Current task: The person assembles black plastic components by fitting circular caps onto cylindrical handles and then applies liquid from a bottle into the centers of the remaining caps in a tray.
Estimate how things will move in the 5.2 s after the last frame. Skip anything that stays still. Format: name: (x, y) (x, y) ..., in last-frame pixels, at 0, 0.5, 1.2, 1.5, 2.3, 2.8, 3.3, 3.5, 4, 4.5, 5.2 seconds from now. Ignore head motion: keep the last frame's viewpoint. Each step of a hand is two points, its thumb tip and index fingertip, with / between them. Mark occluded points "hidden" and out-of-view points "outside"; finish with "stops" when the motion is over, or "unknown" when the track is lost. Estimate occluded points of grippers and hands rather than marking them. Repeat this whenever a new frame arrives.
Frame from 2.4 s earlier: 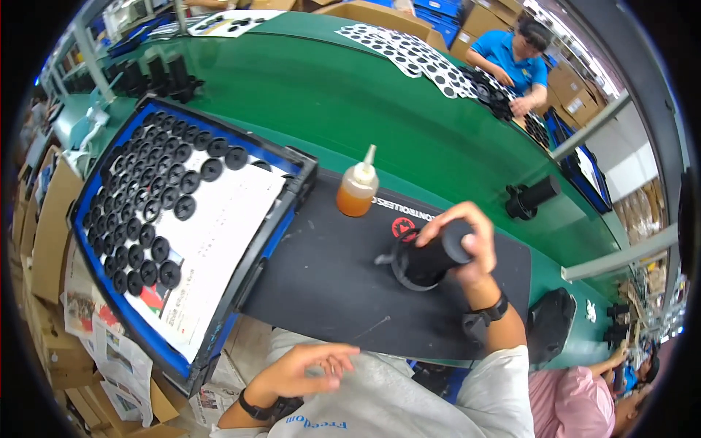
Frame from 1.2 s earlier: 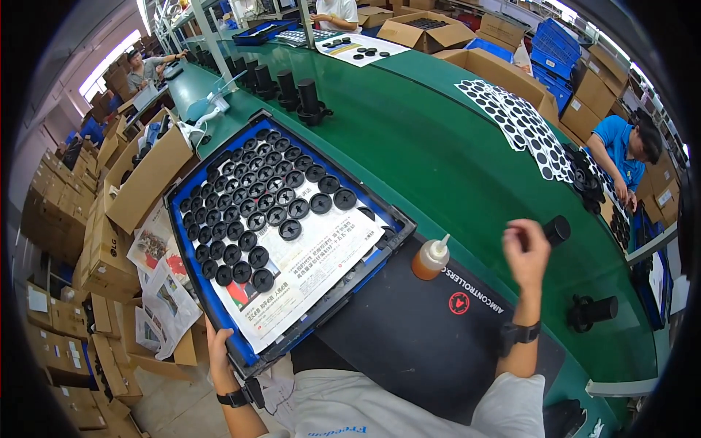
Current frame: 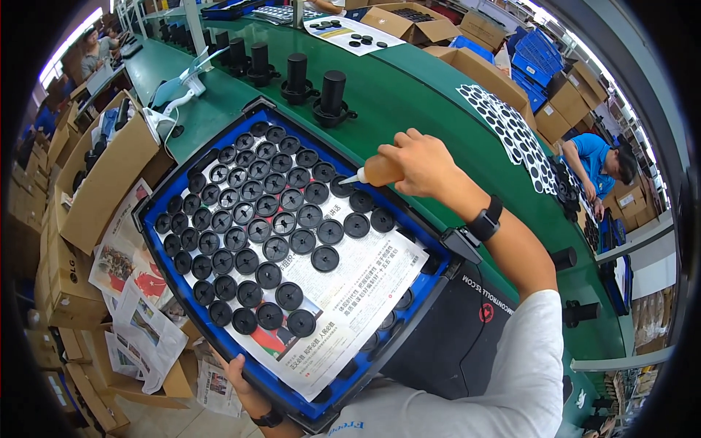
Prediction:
squeeze bottle of amber liquid: (380, 171) (378, 166) (376, 168) (374, 168) (365, 168) (356, 172) (362, 135) (362, 157) (353, 158) (354, 157) (338, 142)
right hand: (404, 181)/(387, 151) (401, 178)/(385, 152) (398, 176)/(383, 152) (399, 173)/(383, 153) (386, 176)/(368, 146) (379, 181)/(356, 156) (378, 157)/(364, 121) (381, 166)/(365, 138) (373, 165)/(358, 145) (374, 167)/(355, 142) (357, 152)/(338, 125)

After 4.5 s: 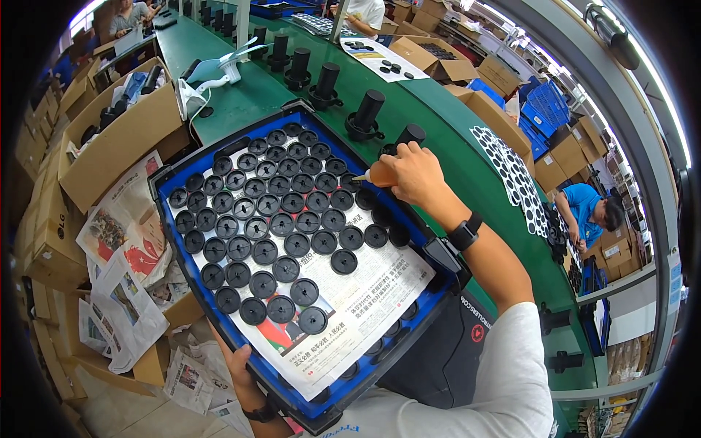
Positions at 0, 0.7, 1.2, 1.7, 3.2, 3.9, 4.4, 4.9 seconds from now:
squeeze bottle of amber liquid: (382, 174) (372, 158) (365, 157) (370, 162) (359, 191) (355, 199) (352, 206) (344, 220)
right hand: (398, 186)/(386, 160) (386, 170)/(375, 142) (381, 168)/(368, 145) (383, 175)/(370, 147) (378, 203)/(362, 174) unknown

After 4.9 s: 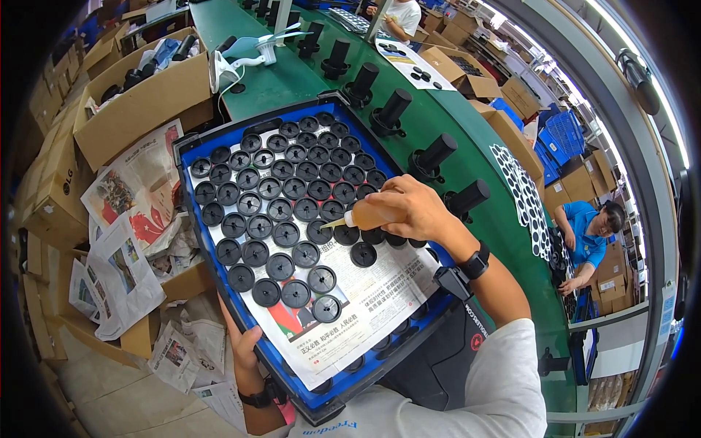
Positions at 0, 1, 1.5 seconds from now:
squeeze bottle of amber liquid: (372, 214) (337, 213) (290, 219)
blue tray of black caps: (323, 245) (314, 249) (304, 249)
right hand: (390, 228)/(372, 199) (359, 228)/(335, 200) (313, 234)/(286, 202)

